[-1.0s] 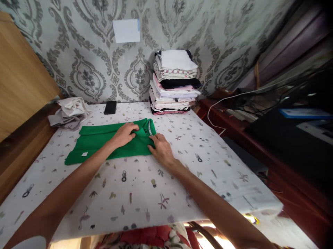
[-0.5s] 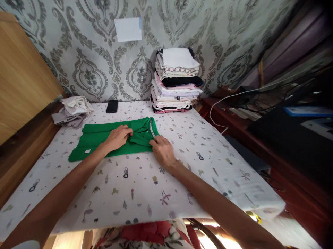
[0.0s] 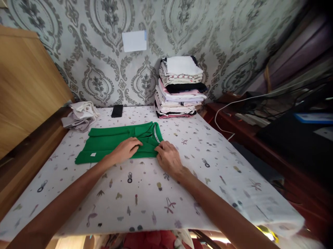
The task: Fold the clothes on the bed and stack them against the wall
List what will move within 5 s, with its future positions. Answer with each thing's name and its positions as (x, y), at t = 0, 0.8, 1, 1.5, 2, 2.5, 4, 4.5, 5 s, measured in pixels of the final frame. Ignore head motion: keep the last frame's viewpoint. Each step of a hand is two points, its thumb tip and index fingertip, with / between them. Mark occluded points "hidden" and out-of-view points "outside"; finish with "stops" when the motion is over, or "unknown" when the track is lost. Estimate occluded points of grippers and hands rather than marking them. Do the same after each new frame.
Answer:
left hand: (137, 145)/(142, 146) (129, 132)/(128, 131) (131, 132)/(129, 132) (131, 140)/(132, 140) (139, 146)/(140, 137) (149, 148)/(150, 146) (87, 142)/(89, 143) (87, 148)/(87, 149) (86, 146)/(85, 144)
right hand: (160, 151)/(156, 152) (138, 149)/(137, 146) (136, 149)/(135, 143) (137, 151)/(136, 145) (146, 154)/(142, 152) (161, 148)/(163, 143) (101, 137)/(98, 133) (100, 136)/(99, 134) (97, 137)/(98, 135)

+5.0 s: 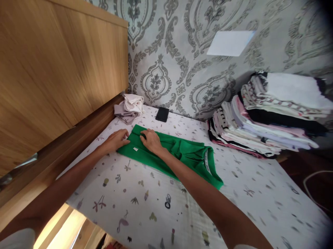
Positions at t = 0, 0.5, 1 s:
left hand: (129, 141)/(128, 137) (126, 145)/(123, 144) (133, 137)/(136, 127)
right hand: (141, 136)/(141, 133) (136, 142)/(138, 135) (137, 142)/(136, 137)

